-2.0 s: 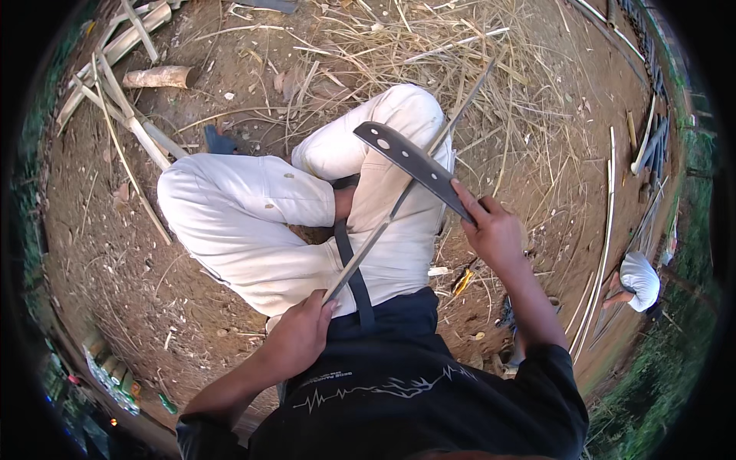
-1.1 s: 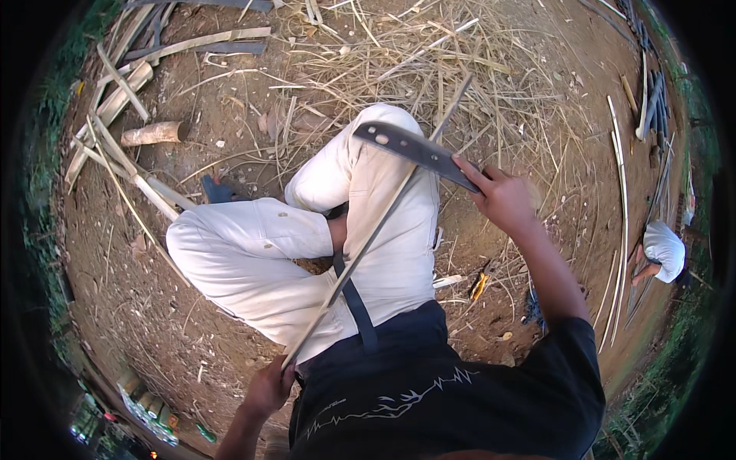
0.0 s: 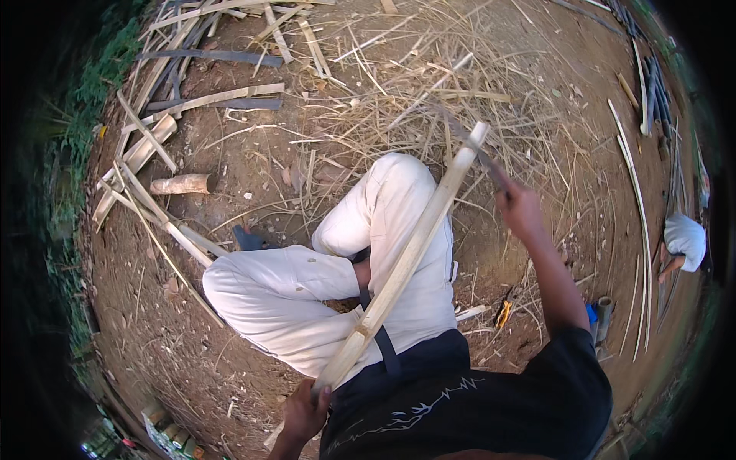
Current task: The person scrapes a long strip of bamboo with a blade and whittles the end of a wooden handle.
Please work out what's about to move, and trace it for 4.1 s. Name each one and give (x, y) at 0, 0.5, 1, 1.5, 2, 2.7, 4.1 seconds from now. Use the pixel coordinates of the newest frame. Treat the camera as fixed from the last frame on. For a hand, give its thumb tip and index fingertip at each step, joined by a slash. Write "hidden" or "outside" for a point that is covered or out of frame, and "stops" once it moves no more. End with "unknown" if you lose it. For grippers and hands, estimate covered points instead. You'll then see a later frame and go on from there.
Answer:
machete with holes in the blade: (481, 155) (436, 237) (471, 171) (451, 192) (460, 170) (507, 141) (502, 138)
bamboo strip with a dark back: (403, 264) (395, 281) (398, 277) (395, 278) (394, 278) (392, 276) (383, 269)
left hand: (326, 388)/(320, 386) (339, 394)/(313, 394) (342, 388)/(316, 394) (336, 393)/(311, 399) (340, 385)/(316, 387) (335, 392)/(311, 400) (332, 389)/(311, 396)
right hand: (499, 194)/(496, 162) (478, 266)/(462, 238) (502, 206)/(492, 176) (489, 215)/(476, 187) (490, 205)/(482, 174) (519, 181)/(522, 153) (521, 176)/(522, 147)

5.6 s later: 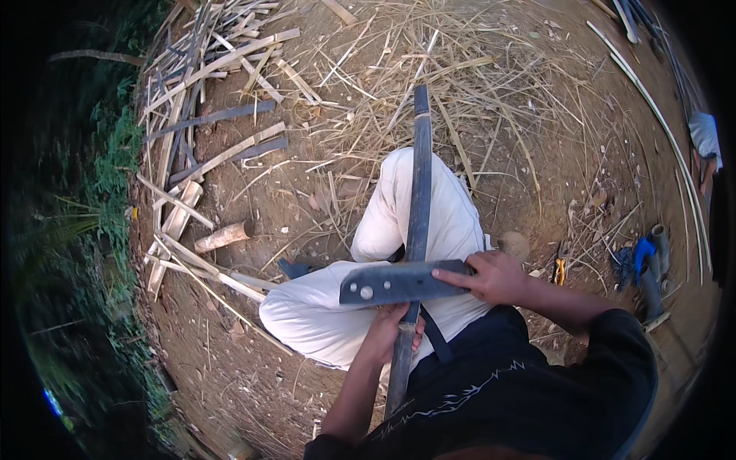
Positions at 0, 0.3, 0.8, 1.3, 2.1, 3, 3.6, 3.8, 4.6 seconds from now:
machete with holes in the blade: (414, 282) (422, 247) (439, 166) (421, 160) (407, 157) (488, 152) (482, 174) stops
bamboo strip with a dark back: (416, 247) (412, 268) (412, 273) (408, 270) (407, 262) (343, 251) (282, 202) (292, 165) (291, 239)
left hand: (408, 296)/(417, 311) (400, 295)/(413, 312) (396, 304)/(403, 329) (393, 295)/(409, 331) (403, 308)/(407, 337) (361, 314)/(377, 337) (250, 150)/(282, 146) (229, 151)/(256, 144) (158, 199)/(168, 207)
right hand: (469, 283)/(435, 278) (475, 256)/(444, 241) (480, 206)/(463, 174) (463, 184)/(440, 157) (459, 169)/(428, 146) (500, 184)/(502, 161) (367, 300)/(356, 302) (403, 264)/(400, 268) (478, 300)/(475, 305)

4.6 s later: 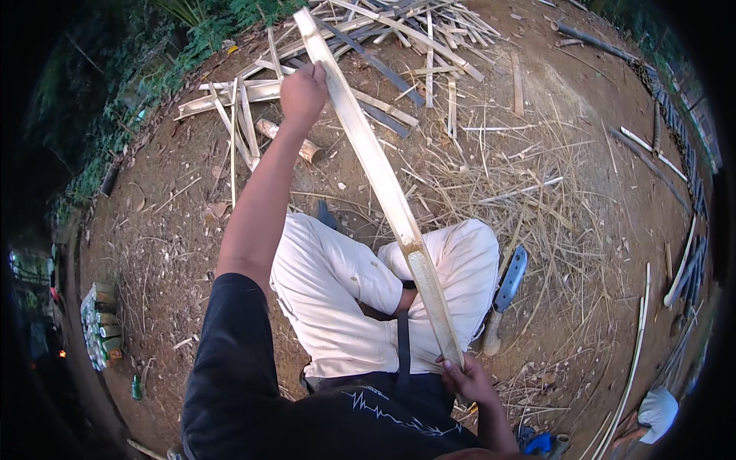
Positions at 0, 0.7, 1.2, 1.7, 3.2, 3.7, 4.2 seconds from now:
bamboo strip with a dark back: (391, 201) (447, 246) (539, 232) (623, 271) hidden hidden hidden
wide rough bamboo strip: (370, 100) (370, 100) (370, 100) (370, 100) (370, 100) (370, 100) (340, 90)
left hand: (321, 63)/(316, 77) (232, 45)/(193, 46) unknown
right hand: (446, 363)/(438, 365) (489, 372)/(502, 361) (507, 346)/(514, 351) (604, 330)/(621, 337) (415, 107)/(417, 95) (403, 106)/(415, 99) (390, 117)/(399, 112)

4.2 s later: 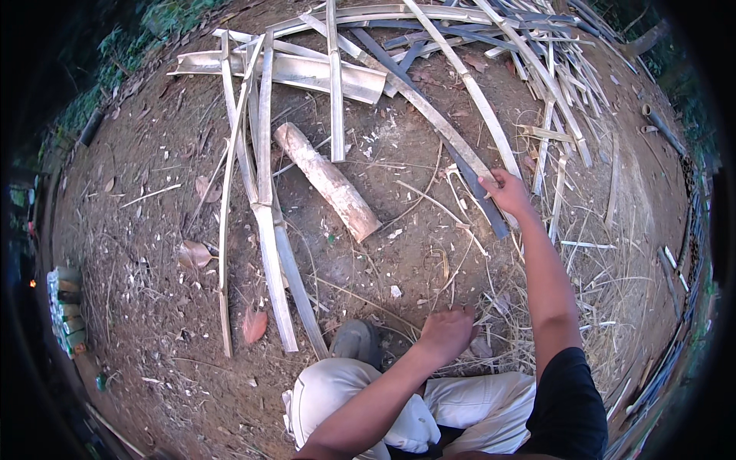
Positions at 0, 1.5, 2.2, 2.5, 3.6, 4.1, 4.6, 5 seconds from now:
machete with holes in the blade: outside outside outside outside outside (511, 403) (525, 406) (587, 439)
wide rough bamboo strip: (416, 101) (426, 224) (484, 335) (434, 336) (239, 350) (415, 353) (439, 364) (481, 372)
left hand: (477, 329)/(464, 316) outside (385, 399)/(384, 344) (444, 436)/(444, 362) unknown
right hand: (483, 183)/(493, 176) (432, 373)/(454, 363) outside/(535, 455) outside (547, 380)/(578, 370) (475, 438)/(492, 435) (494, 426)/(504, 425) (543, 458)/(547, 452)

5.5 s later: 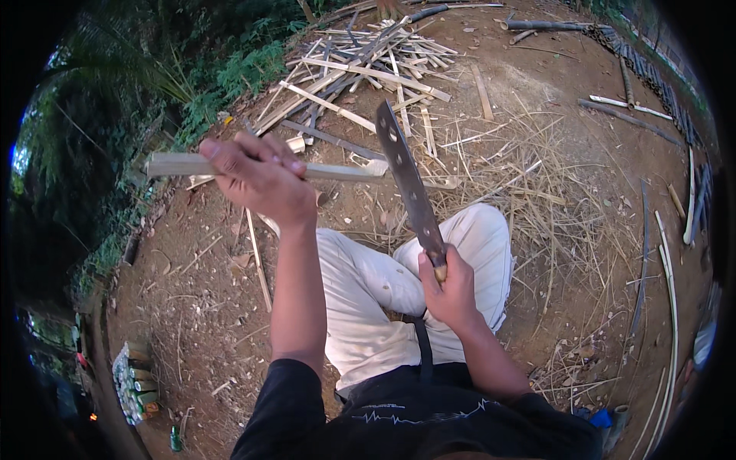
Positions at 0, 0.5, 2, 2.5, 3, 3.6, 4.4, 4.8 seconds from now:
machete with holes in the blade: (414, 195) (404, 198) (385, 259) (441, 216) (418, 236) (446, 206) (485, 201) (436, 208)
wide rough bamboo strip: (351, 174) (355, 185) (363, 245) (374, 242) (368, 240) (372, 225) (358, 214) (341, 198)
left hand: (204, 149)/(254, 169) (204, 193)/(249, 199) (181, 306)/(233, 285) (185, 307)/(240, 270) (183, 295)/(233, 279) (181, 269)/(234, 260) (178, 228)/(218, 228) (173, 180)/(206, 189)
right hand: (423, 259)/(433, 252) (413, 258)/(428, 249) (439, 281)/(446, 269) (459, 252)/(469, 250) (457, 253)/(466, 251) (466, 240)/(475, 238) (491, 233)/(497, 235) (460, 242)/(466, 240)

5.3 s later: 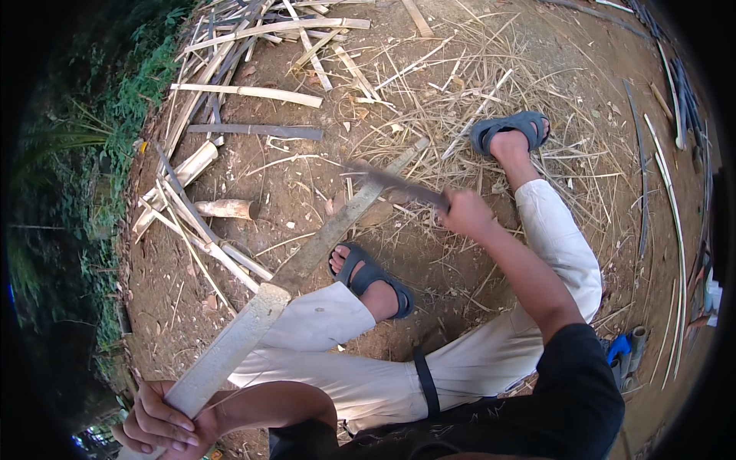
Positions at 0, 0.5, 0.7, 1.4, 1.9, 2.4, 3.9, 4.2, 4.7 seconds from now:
machete with holes in the blade: (405, 187) (441, 162) (388, 196) (419, 183) (409, 196) (446, 190) (449, 188) (402, 246) (480, 165)
wide rough bamboo strip: (287, 282) (300, 293) (280, 293) (282, 310) (270, 324) (294, 304) (295, 298) (323, 326) (297, 285)
left hand: outside/(147, 443) outside outside/(160, 448) outside unknown
right hand: (450, 201)/(456, 197) (459, 190)/(467, 189) (435, 218)/(442, 210) (459, 215)/(467, 207) (451, 236)/(458, 227) (472, 226)/(479, 225) (473, 226)/(480, 222) (461, 258)/(466, 249) (479, 217)/(487, 212)

